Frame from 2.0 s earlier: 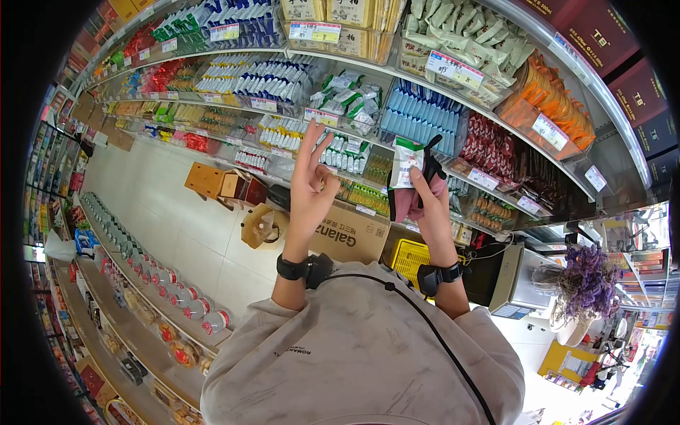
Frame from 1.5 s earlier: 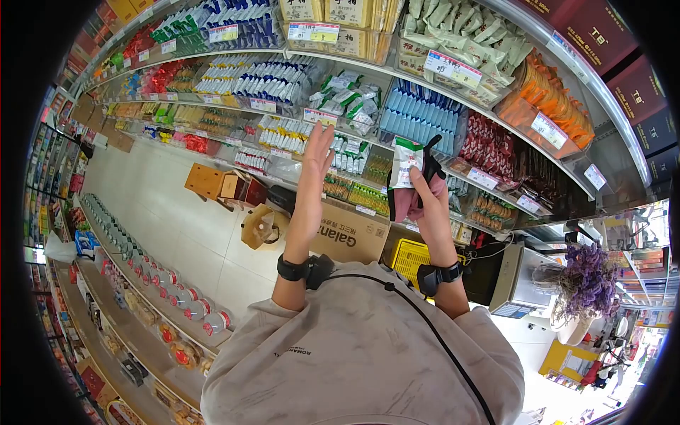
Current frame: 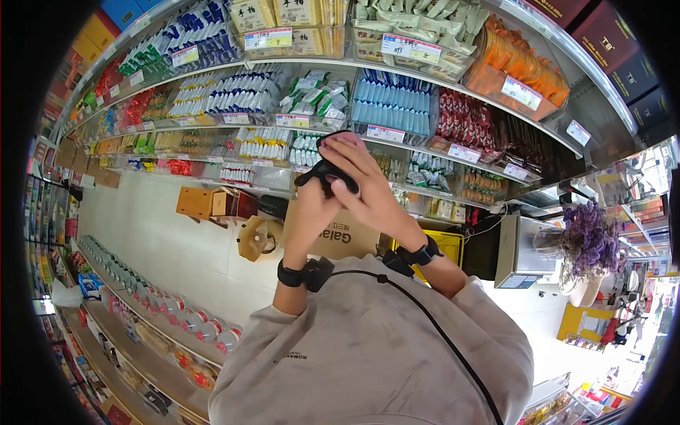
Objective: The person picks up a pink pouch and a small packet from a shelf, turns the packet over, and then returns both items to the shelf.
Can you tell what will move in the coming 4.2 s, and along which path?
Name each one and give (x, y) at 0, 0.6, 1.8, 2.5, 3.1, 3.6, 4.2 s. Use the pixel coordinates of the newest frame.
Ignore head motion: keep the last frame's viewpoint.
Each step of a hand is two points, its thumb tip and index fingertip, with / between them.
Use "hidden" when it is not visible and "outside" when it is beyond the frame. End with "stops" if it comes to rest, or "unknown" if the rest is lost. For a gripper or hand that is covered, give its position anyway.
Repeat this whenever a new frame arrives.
pink cloth pouch with black trim: (338, 161) (337, 179) (362, 174) (354, 173) (327, 187) (307, 196) (301, 210)
green and white snack packet: hidden (330, 150) (352, 166) (325, 168) (293, 186) (269, 195) (264, 201)
left hand: (348, 188)/(340, 177) (322, 184)/(319, 164) (352, 185)/(341, 156) (322, 172)/(317, 161) (270, 181)/(294, 177) (281, 211)/(280, 196) (275, 215)/(275, 202)
right hand: (336, 181)/(328, 152) (343, 168)/(333, 164) (370, 151)/(350, 160) (336, 180)/(346, 163) (313, 196)/(318, 174) (294, 202)/(295, 190) (287, 207)/(290, 201)

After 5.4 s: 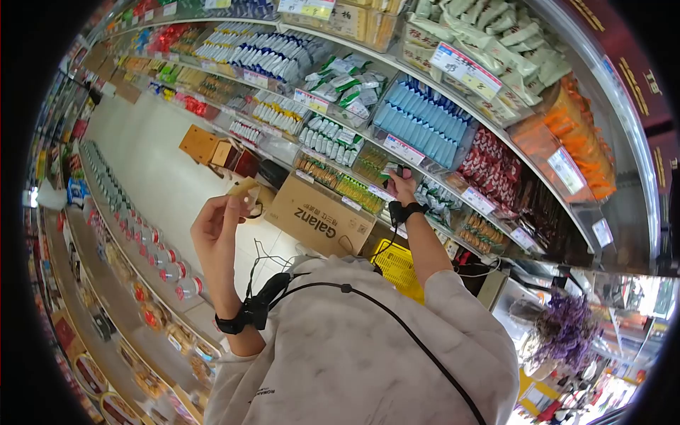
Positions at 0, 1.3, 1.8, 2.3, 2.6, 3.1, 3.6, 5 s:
pink cloth pouch with black trim: (402, 174) (408, 186) (427, 217) (442, 235) (447, 239) (428, 208) (422, 204) (370, 170)
left hand: (234, 198)/(242, 200) (239, 226)/(238, 226) (251, 323)/(211, 328) (236, 325)/(203, 331) (204, 260)/(188, 249) (243, 203)/(238, 198) (283, 216)/(280, 208) (304, 173)/(309, 156)
right hand: (390, 170)/(394, 176) (404, 185)/(417, 180) (431, 207)/(435, 213) (445, 227)/(448, 232) (448, 230)/(450, 242) (430, 203)/(430, 211) (420, 201)/(427, 204) (377, 170)/(381, 157)

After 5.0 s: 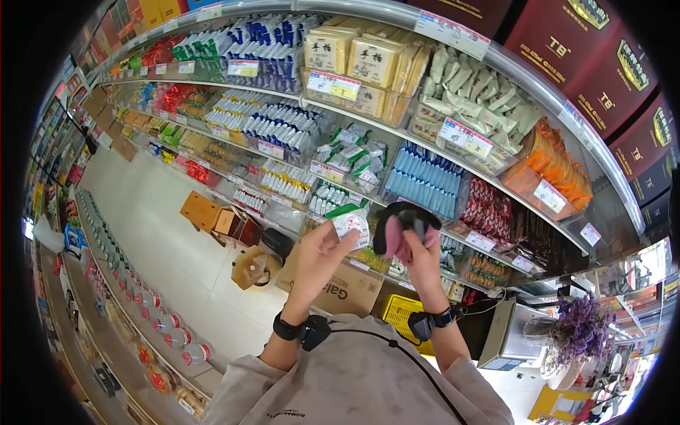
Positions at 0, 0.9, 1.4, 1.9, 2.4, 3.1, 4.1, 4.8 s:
pink cloth pouch with black trim: (402, 228) (383, 250) (403, 244) (455, 254) (451, 260) (418, 263) (381, 233) (392, 240)
green and white snack packet: (351, 224) (362, 250) (392, 234) (382, 227) stops
green and white snack packet: hidden hidden hidden hidden hidden (398, 237) (352, 224) (374, 225)
left hand: (354, 236)/(355, 222) (358, 258)/(342, 235) (356, 262)/(355, 252) (346, 274)/(339, 269) (338, 279)/(331, 276) (368, 260)/(364, 244) (346, 237)/(338, 219) (329, 246)/(323, 232)
right hand: (408, 228)/(409, 217) (377, 241)/(372, 235) (399, 236)/(397, 239) (451, 255)/(455, 256) (448, 256)/(451, 262) (417, 254)/(413, 245) (391, 227)/(382, 224) (389, 230)/(388, 237)

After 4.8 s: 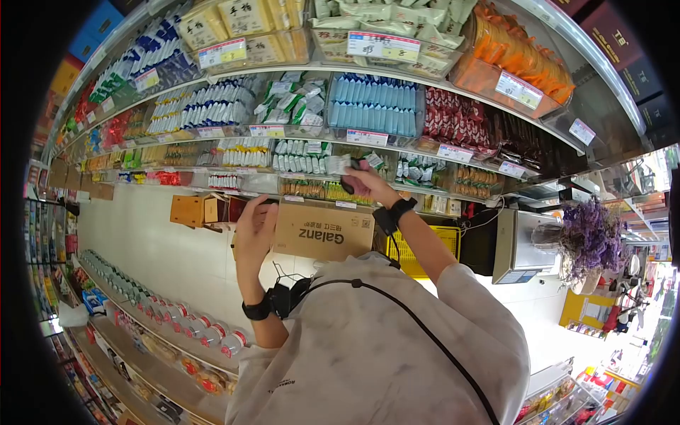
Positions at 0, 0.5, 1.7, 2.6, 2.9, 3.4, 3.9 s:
pink cloth pouch with black trim: (356, 176) (375, 173) (419, 175) (346, 198) (337, 201) (339, 199) (346, 209)
green and white snack packet: (338, 165) (373, 160) (358, 165) stops
left hand: (275, 210)/(268, 198) (277, 221)/(274, 212) (285, 233)/(280, 227) (308, 206)/(304, 192) (299, 215)/(296, 196) (313, 212)/(300, 190) (311, 204)/(304, 193)
right hand: (350, 167)/(351, 175) (371, 168)/(374, 176) (415, 173)/(424, 171) (342, 192)/(341, 187) (336, 187)/(331, 182) (330, 206)/(326, 194) (343, 199)/(335, 192)

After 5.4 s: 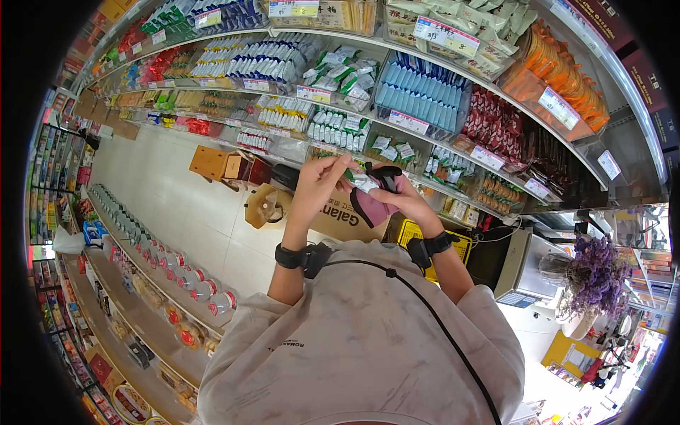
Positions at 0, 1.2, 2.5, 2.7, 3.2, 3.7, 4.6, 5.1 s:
pink cloth pouch with black trim: (376, 197) (372, 198) (437, 174) (431, 172) (449, 171) (414, 180) (403, 187) (406, 188)
green and white snack packet: (362, 180) (358, 182) (395, 155) stops
green and white snack packet: hidden hidden hidden hidden (435, 163) (388, 161) (374, 170) (378, 171)
left hand: (347, 159)/(356, 167) (354, 173)/(354, 162) (327, 184)/(327, 181) (327, 190)/(327, 187) (328, 181)/(329, 177) (357, 170)/(357, 160) (365, 183)/(379, 154) (371, 180)/(369, 162)
right hand: (372, 192)/(369, 172) (367, 195)/(362, 174) (433, 167)/(437, 173) (426, 166)/(431, 171) (449, 163)/(448, 168) (409, 172)/(405, 163) (395, 176)/(392, 162) (396, 183)/(393, 165)

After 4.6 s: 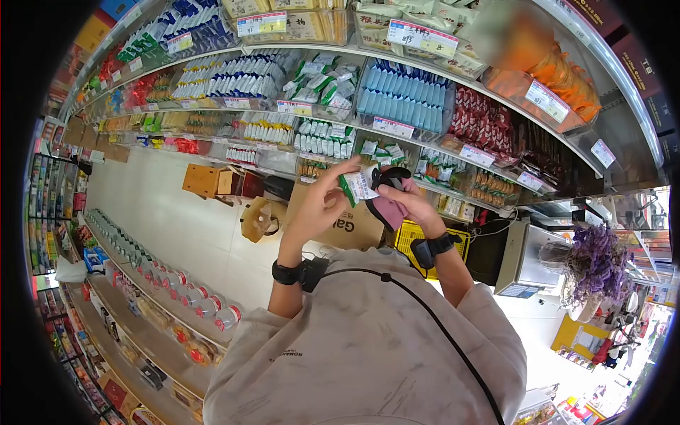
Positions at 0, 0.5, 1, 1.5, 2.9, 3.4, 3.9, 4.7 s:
pink cloth pouch with black trim: (391, 198) (394, 199) (397, 197) (393, 197) (367, 174) (372, 167) (364, 165) (362, 164)
green and white snack packet: (359, 185) (363, 185) (364, 188) (362, 192) (346, 172) (348, 154) (345, 151) (349, 148)
left hand: (350, 200)/(361, 169) (356, 196)/(353, 178) (356, 195)/(354, 177) (356, 195)/(353, 184) (352, 188)/(350, 173) (345, 174)/(337, 147) (347, 178)/(338, 146) (336, 172)/(333, 161)
right hand: (382, 188)/(377, 173) (382, 195)/(378, 177) (386, 192)/(382, 173) (383, 188)/(378, 179) (358, 165)/(345, 168) (370, 152)/(358, 150) (371, 159)/(355, 163) (353, 165)/(356, 146)

